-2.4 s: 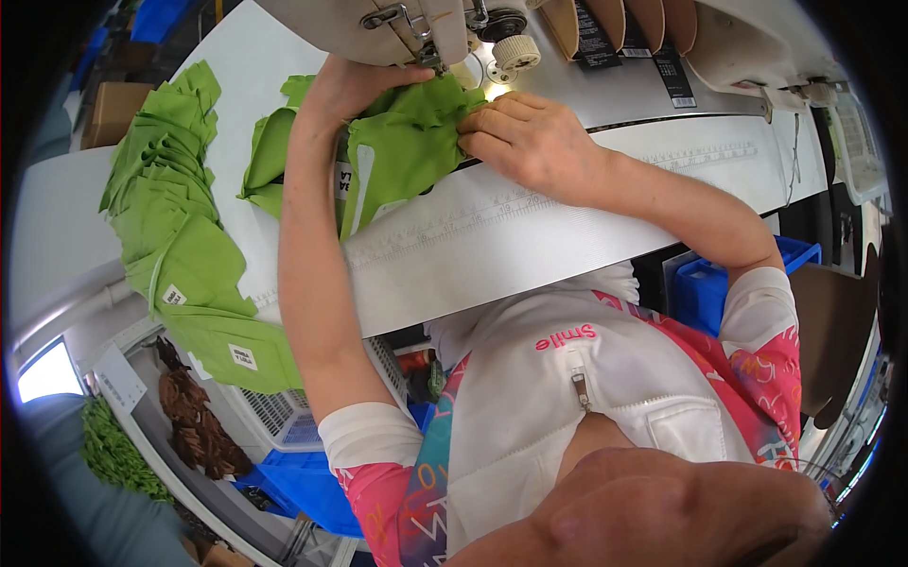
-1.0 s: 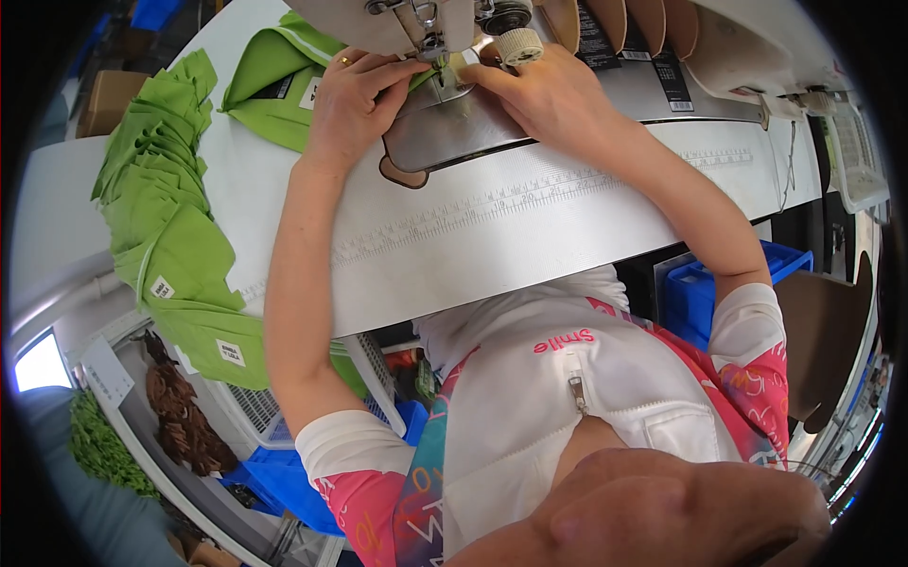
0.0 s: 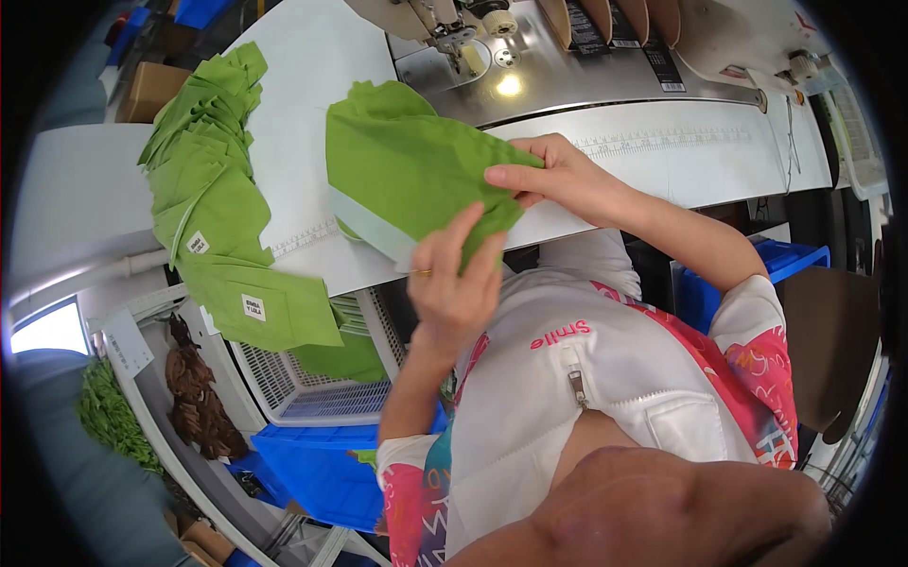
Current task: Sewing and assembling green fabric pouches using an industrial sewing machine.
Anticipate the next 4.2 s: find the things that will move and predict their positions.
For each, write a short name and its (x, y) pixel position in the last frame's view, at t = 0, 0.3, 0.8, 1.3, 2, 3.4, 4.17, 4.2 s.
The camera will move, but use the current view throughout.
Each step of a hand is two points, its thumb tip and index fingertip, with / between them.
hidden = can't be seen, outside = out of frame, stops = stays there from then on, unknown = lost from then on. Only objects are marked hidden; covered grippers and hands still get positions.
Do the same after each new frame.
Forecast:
sewn green fabric pouch: (418, 170) (433, 180) (447, 154) (428, 161) (434, 176) (442, 197) (382, 162) (392, 158)
left hand: (490, 255)/(495, 232) (496, 246)/(492, 226) (487, 210)/(467, 194) (444, 191)/(423, 165) (408, 194)/(401, 173) (424, 193)/(415, 186) (403, 97)/(398, 96) (422, 93)/(417, 91)
right hand: (489, 179)/(481, 188) (515, 191)/(508, 192) (482, 188)/(487, 184) (497, 188)/(501, 153) (507, 210)/(512, 169) (507, 173)/(511, 166) (465, 182)/(441, 164) (480, 175)/(456, 156)

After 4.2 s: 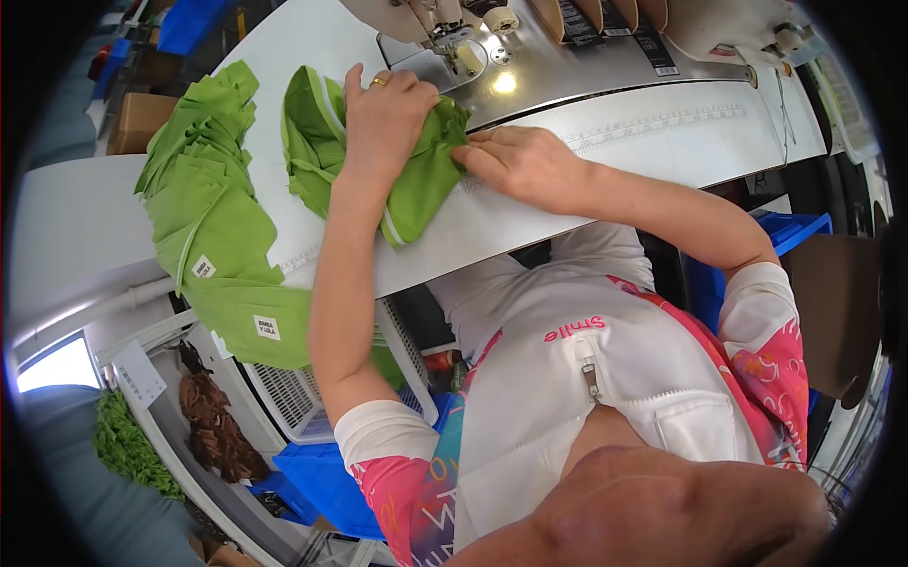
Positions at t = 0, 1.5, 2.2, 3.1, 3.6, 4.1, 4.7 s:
sewn green fabric pouch: (400, 163) (397, 91) (341, 60) (380, 216) (407, 236) (407, 183) (318, 495)
left hand: (424, 97)/(419, 95) (476, 130)/(474, 107) (446, 71)/(444, 61) (337, 252)/(338, 233) (383, 248)/(376, 238) (315, 242)/(278, 231) (352, 510)/(345, 509)
right hand: (489, 174)/(465, 157) (515, 129)/(500, 121) (506, 76)/(487, 66) (472, 281)/(445, 246) (456, 210)/(447, 199) (512, 95)/(514, 102) (510, 120)/(494, 106)

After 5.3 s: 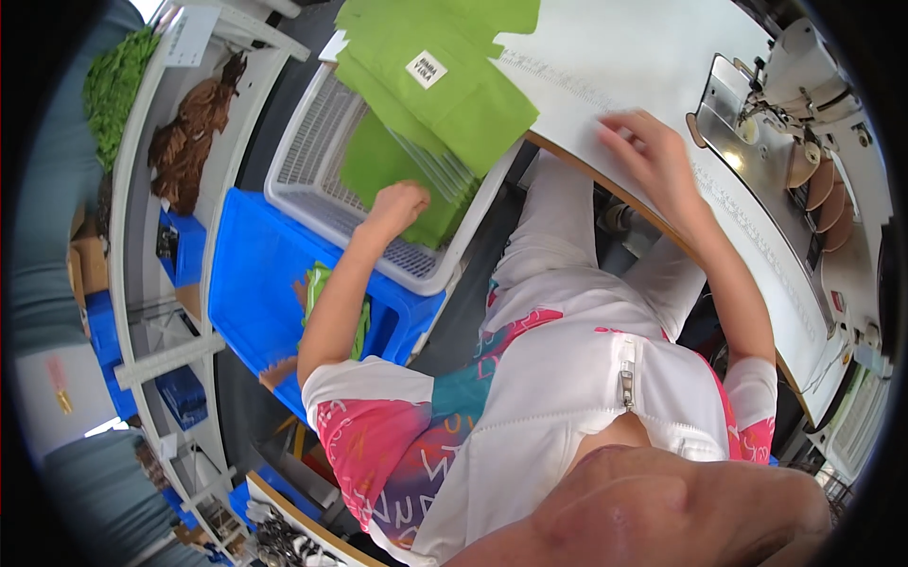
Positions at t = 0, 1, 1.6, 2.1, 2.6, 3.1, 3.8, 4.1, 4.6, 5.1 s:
green fabric panel with zipper strip: (404, 177) (421, 166) (432, 197) (769, 266) (752, 280) (742, 260) (756, 262) stops
green fabric panel with white logo label: (440, 85) (440, 85) (604, 177) (742, 172) (720, 216) (700, 219) hidden hidden hidden hidden
left hand: (422, 205)/(423, 200) (413, 183)/(412, 177) (375, 211)/(374, 198) (725, 206)/(726, 195) (723, 228)/(735, 212) (704, 221)/(708, 212) (723, 248)/(730, 230) (725, 233)/(730, 218) (721, 218)/(721, 211) (723, 211)/(728, 200)
right hand: (603, 134)/(605, 122) (573, 32)/(568, 24) (626, 72)/(617, 91) (768, 199)/(759, 196) (749, 244)/(744, 240) (738, 246)/(733, 241) (736, 247)/(738, 215) (736, 245)/(736, 226) (747, 234)/(742, 228) (751, 228)/(746, 230)

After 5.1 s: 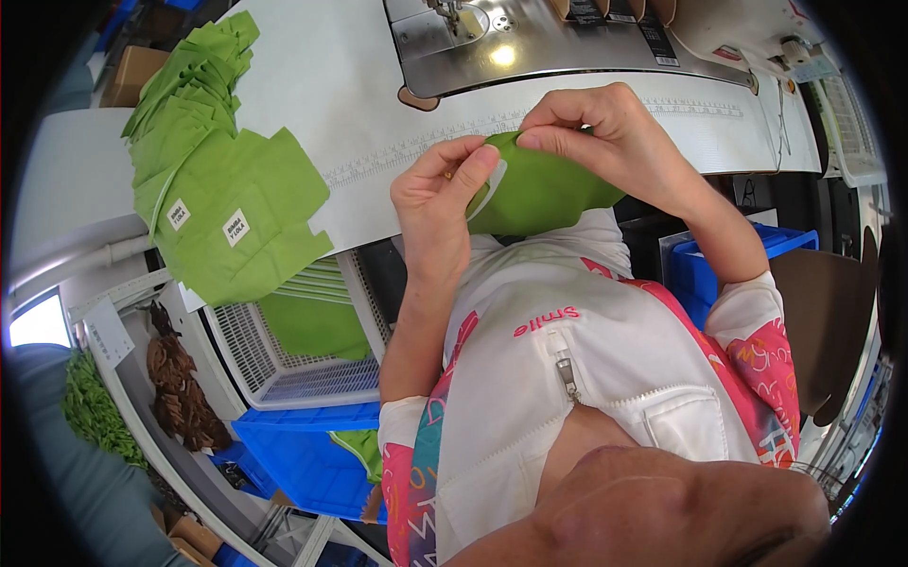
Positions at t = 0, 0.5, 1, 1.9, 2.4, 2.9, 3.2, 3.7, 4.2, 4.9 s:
green fabric panel with zipper strip: (539, 189) (539, 184) (542, 183) (379, 134) (387, 119) (384, 115) (385, 113) (383, 114) (392, 105) (361, 94)
left hand: (487, 155)/(484, 137) (481, 151)/(473, 133) (481, 153)/(479, 138) (449, 52)/(446, 45) (448, 40)/(438, 41) (445, 32)/(437, 23) (451, 32)/(439, 16) (441, 26)/(430, 6) (447, 37)/(432, 21) (449, 79)/(452, 64)
right hand: (528, 137)/(533, 137) (526, 131)/(525, 130) (529, 130)/(533, 138) (485, 88)/(459, 70) (489, 70)/(484, 59) (481, 57)/(485, 55) (487, 59)/(483, 52) (484, 57)/(481, 49) (484, 53)/(485, 48) (503, 40)/(494, 29)

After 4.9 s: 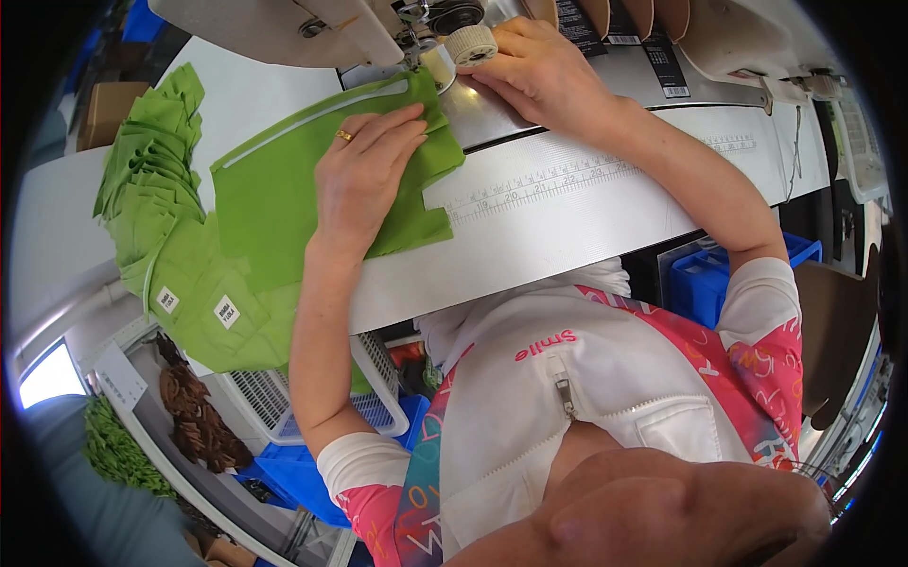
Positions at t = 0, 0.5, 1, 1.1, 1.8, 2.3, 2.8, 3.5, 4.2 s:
green fabric panel with zipper strip: (319, 177) (319, 177) (304, 163) (305, 159) (322, 158) stops
black printed care labels: (579, 28) (579, 28) (579, 28) (579, 28) (579, 28) (563, 113) (572, 137) (538, 181) (530, 177)
left hand: (417, 139)/(418, 124) (420, 129)/(421, 117) (403, 104)/(407, 92) (407, 101)/(411, 89) (544, 154)/(546, 133) (566, 102)/(584, 104) (564, 108)/(601, 109) (500, 194)/(509, 173) (498, 201)/(489, 175)
right hand: (477, 82)/(464, 68) (465, 86)/(436, 77) (468, 87)/(448, 79) (496, 103)/(478, 91) (595, 51)/(592, 40) (623, 41)/(627, 31) (593, 187)/(599, 174) (578, 177)/(574, 157) (582, 186)/(576, 169)

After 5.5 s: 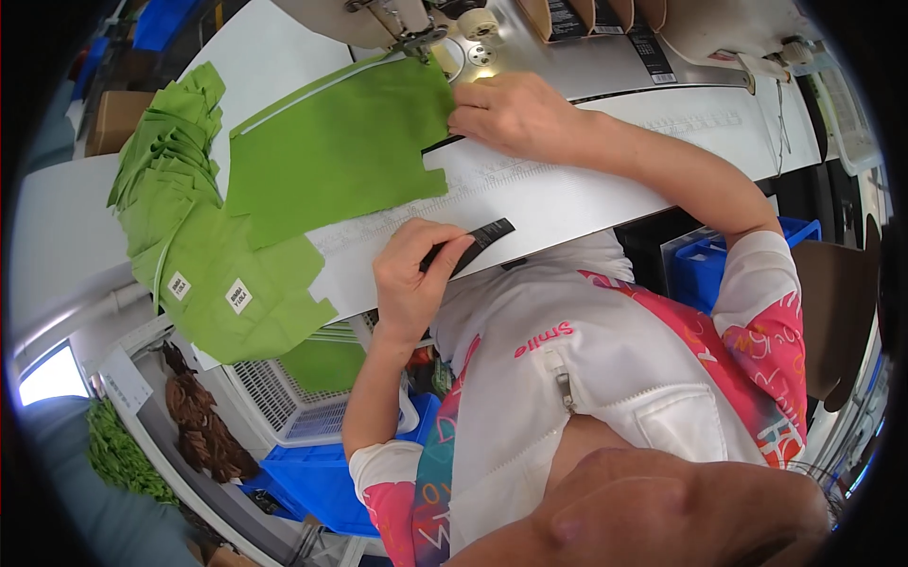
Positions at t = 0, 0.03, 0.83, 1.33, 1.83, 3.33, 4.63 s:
green fabric panel with zipper strip: (340, 146) (339, 148) (294, 123) (297, 118) (294, 110) (293, 112) (305, 118)
black printed care labels: (471, 244) (472, 247) (412, 105) (397, 111) (399, 112) (400, 108) (416, 93)
left hand: (459, 240)/(456, 234) (460, 242)/(456, 236) (403, 90)/(391, 83) (401, 89)/(390, 88) (401, 89)/(390, 89) (404, 88)/(391, 88) (376, 123)/(383, 80)
right hand: (462, 129)/(458, 120) (460, 127)/(453, 119) (480, 156)/(463, 132) (471, 111)/(452, 99) (498, 117)/(468, 106) (499, 141)/(460, 133) (481, 103)/(452, 92)

